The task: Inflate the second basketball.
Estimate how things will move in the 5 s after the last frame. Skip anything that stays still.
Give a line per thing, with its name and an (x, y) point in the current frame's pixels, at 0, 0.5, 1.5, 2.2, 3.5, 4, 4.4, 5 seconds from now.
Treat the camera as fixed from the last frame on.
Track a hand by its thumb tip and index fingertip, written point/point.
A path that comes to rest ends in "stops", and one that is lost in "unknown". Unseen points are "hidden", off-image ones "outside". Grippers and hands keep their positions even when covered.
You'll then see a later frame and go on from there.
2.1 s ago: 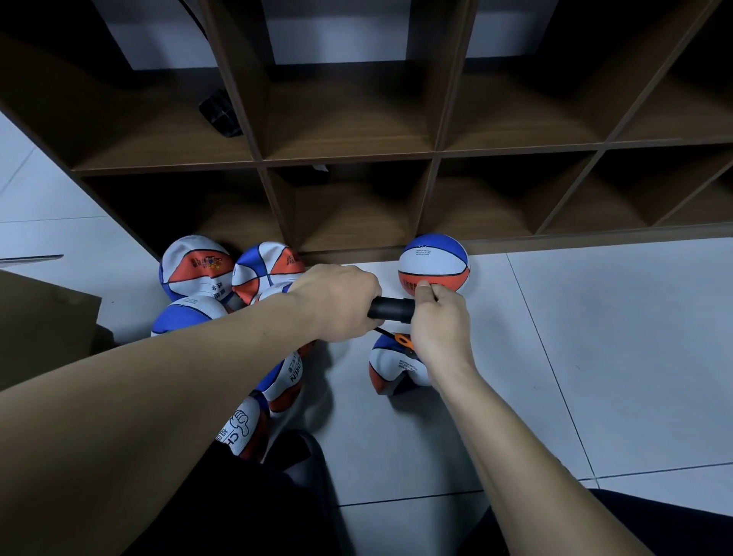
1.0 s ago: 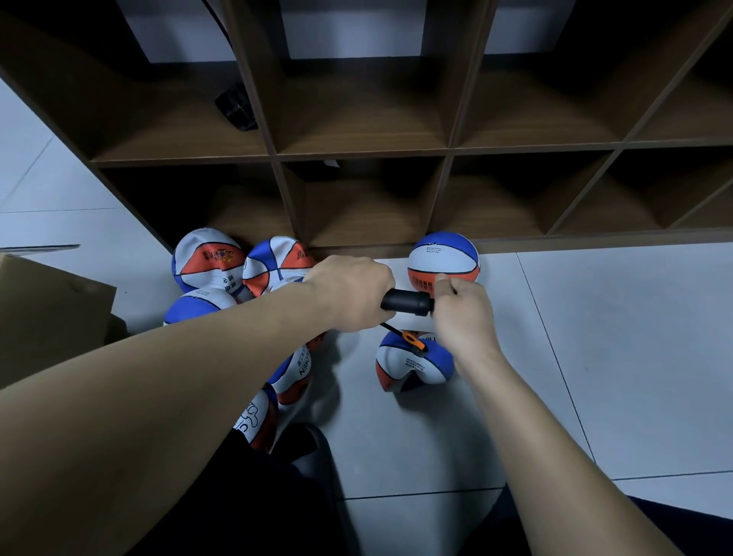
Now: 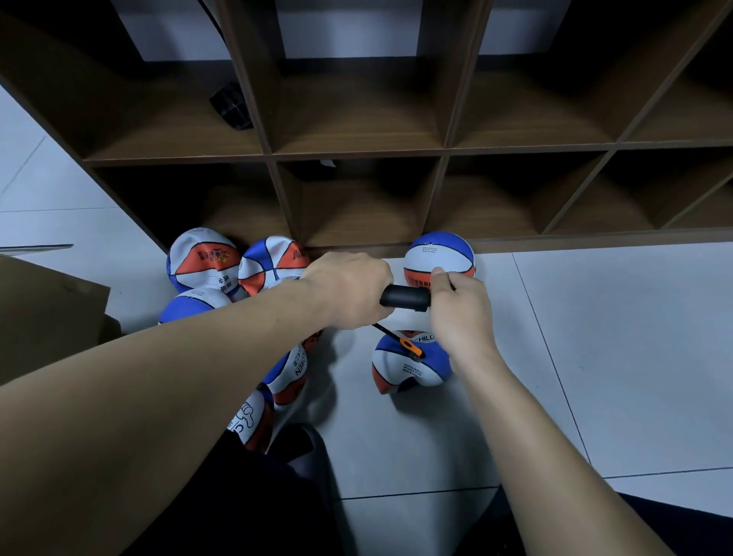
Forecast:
black hand pump with hose: (401, 297) (398, 293) (393, 293) (390, 293) (393, 287) (397, 297) (391, 284) (399, 299)
left hand: (385, 297)/(368, 302) (372, 291)/(363, 295) (371, 291)/(358, 296) (374, 300)/(357, 303) (374, 291)/(360, 295) (381, 298)/(364, 302) (373, 292)/(357, 293) (384, 299)/(367, 301)
right hand: (442, 271)/(438, 301) (479, 276)/(474, 305) (479, 274)/(472, 305) (502, 271)/(509, 297) (492, 267)/(495, 296) (431, 270)/(421, 297) (496, 258)/(506, 285) (436, 270)/(425, 300)

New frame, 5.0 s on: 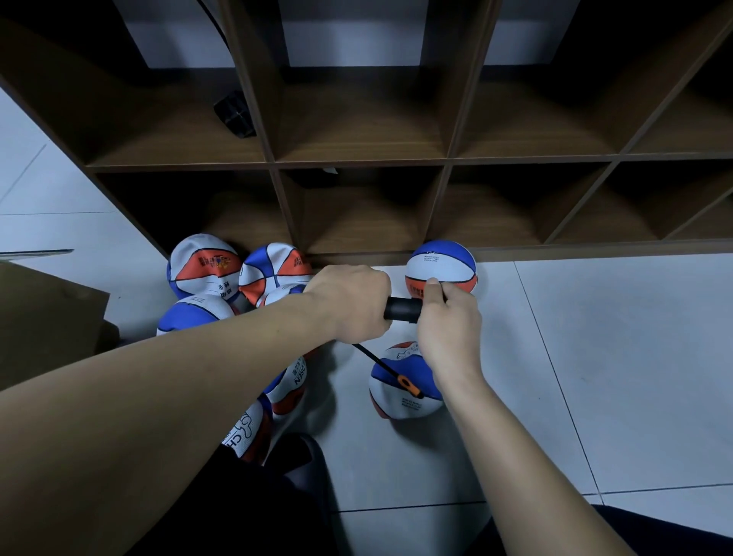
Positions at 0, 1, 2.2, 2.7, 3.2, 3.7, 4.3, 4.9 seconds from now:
right hand: (438, 281)/(427, 311) (446, 278)/(435, 309) (435, 275)/(431, 310) (510, 267)/(517, 299) (444, 273)/(433, 308) (510, 272)/(520, 297) (441, 281)/(433, 314) (497, 276)/(502, 306)

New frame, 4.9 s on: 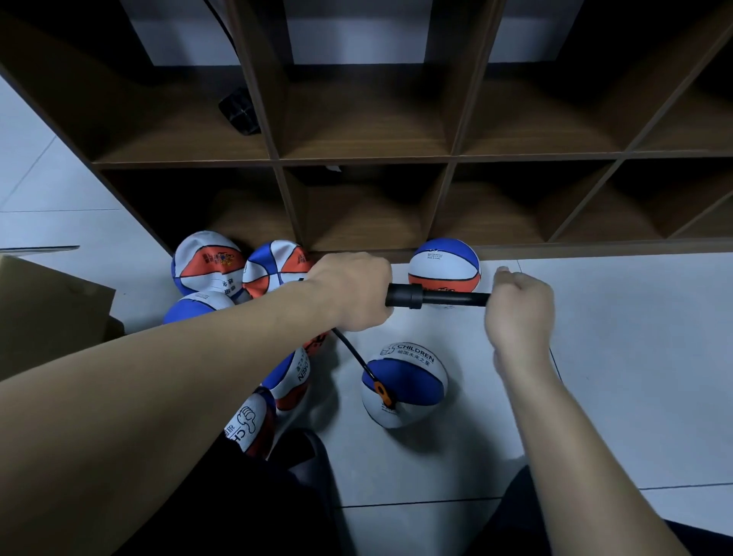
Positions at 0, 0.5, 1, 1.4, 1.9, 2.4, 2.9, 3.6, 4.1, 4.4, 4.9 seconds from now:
left hand: (386, 297)/(371, 299) (390, 307)/(373, 309) (382, 304)/(362, 303) (384, 307)/(370, 310) (383, 311)/(362, 309) (388, 311)/(373, 314) (392, 309)/(368, 310) (389, 309)/(372, 311) (379, 302)/(360, 301) (386, 302)/(369, 306) (393, 318)/(373, 315)
right hand: (501, 273)/(506, 303) (442, 278)/(434, 309) (504, 271)/(516, 301) (453, 272)/(448, 305) (499, 275)/(511, 304) (459, 275)/(450, 308) (479, 265)/(493, 295) (443, 278)/(433, 308) (510, 269)/(517, 294) (480, 271)/(481, 303) (432, 282)/(423, 302)

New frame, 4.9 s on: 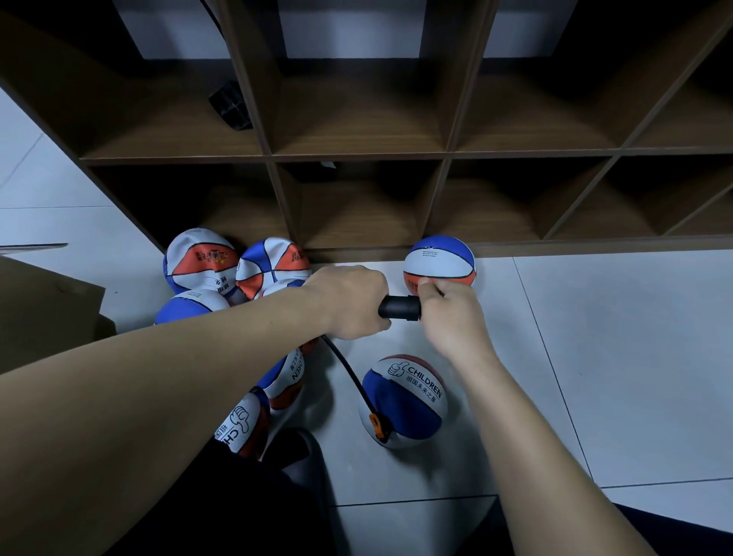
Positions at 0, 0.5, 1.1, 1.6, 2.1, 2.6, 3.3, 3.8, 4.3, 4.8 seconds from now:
black hand pump with hose: (397, 307) (397, 298) (402, 299) (403, 299) (397, 300) (399, 302) (389, 296) (398, 310) (385, 295) (396, 308)
left hand: (387, 316)/(366, 313) (379, 303)/(363, 306) (391, 308)/(370, 308) (392, 302)/(370, 304) (386, 308)/(365, 307) (385, 305)/(367, 308) (375, 308)/(357, 304) (379, 307)/(365, 308) (371, 306)/(353, 303) (381, 310)/(364, 309)
right hand: (426, 280)/(417, 300) (478, 267)/(473, 299) (444, 270)/(449, 303) (475, 268)/(466, 301) (441, 276)/(445, 306) (468, 276)/(462, 305) (495, 272)/(505, 298) (443, 282)/(436, 314) (487, 276)/(487, 300) (446, 283)/(441, 314)

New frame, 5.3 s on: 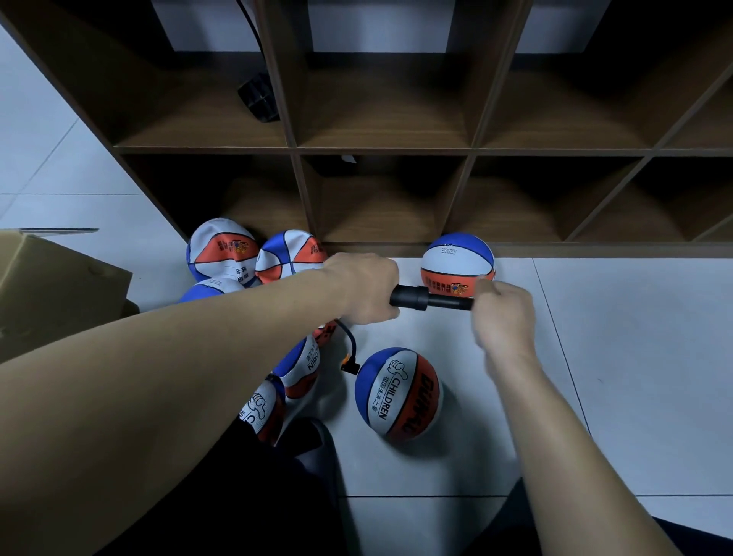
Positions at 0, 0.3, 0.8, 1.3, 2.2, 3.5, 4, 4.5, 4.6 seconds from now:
left hand: (395, 305)/(376, 303) (402, 307)/(383, 301) (405, 313)/(385, 308) (389, 314)/(371, 308) (390, 310)/(371, 304) (404, 306)/(384, 301) (408, 316)/(386, 309) (395, 299)/(381, 299) (399, 300)/(384, 300)
right hand: (483, 280)/(486, 312) (502, 290)/(507, 315) (450, 282)/(447, 311) (505, 291)/(515, 314) (492, 287)/(498, 308) (498, 294)/(506, 314) (447, 284)/(436, 306) (493, 296)/(497, 317) (484, 294)/(488, 312)

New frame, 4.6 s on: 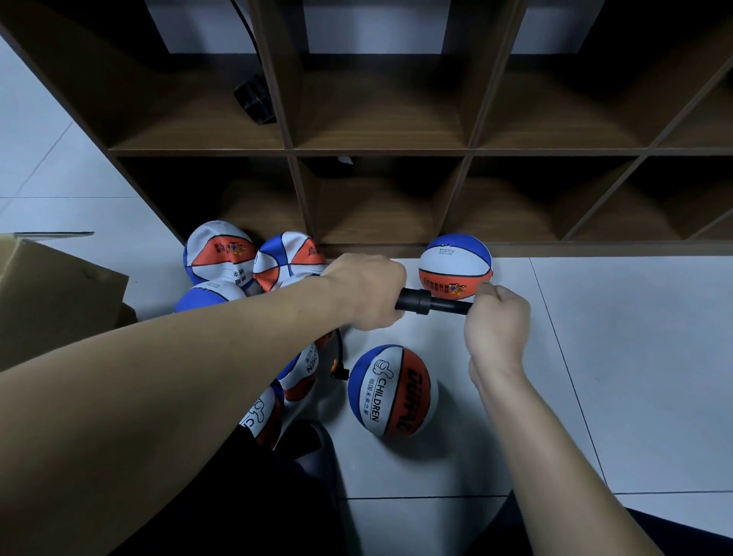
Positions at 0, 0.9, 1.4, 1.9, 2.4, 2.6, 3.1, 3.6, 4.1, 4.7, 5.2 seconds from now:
left hand: (398, 301)/(383, 301) (391, 307)/(374, 302) (402, 310)/(385, 306) (399, 313)/(377, 306) (400, 313)/(380, 308) (404, 316)/(384, 309) (398, 303)/(379, 301) (410, 314)/(388, 309) (392, 313)/(372, 306) (403, 318)/(383, 313) (398, 314)/(375, 308)
right hand: (483, 294)/(487, 313) (508, 285)/(504, 311) (455, 287)/(450, 313) (509, 292)/(518, 307) (452, 286)/(450, 311) (444, 285)/(443, 311) (494, 292)/(506, 312) (449, 284)/(441, 311) (507, 294)/(511, 320) (448, 289)/(442, 317) (509, 284)/(514, 312)

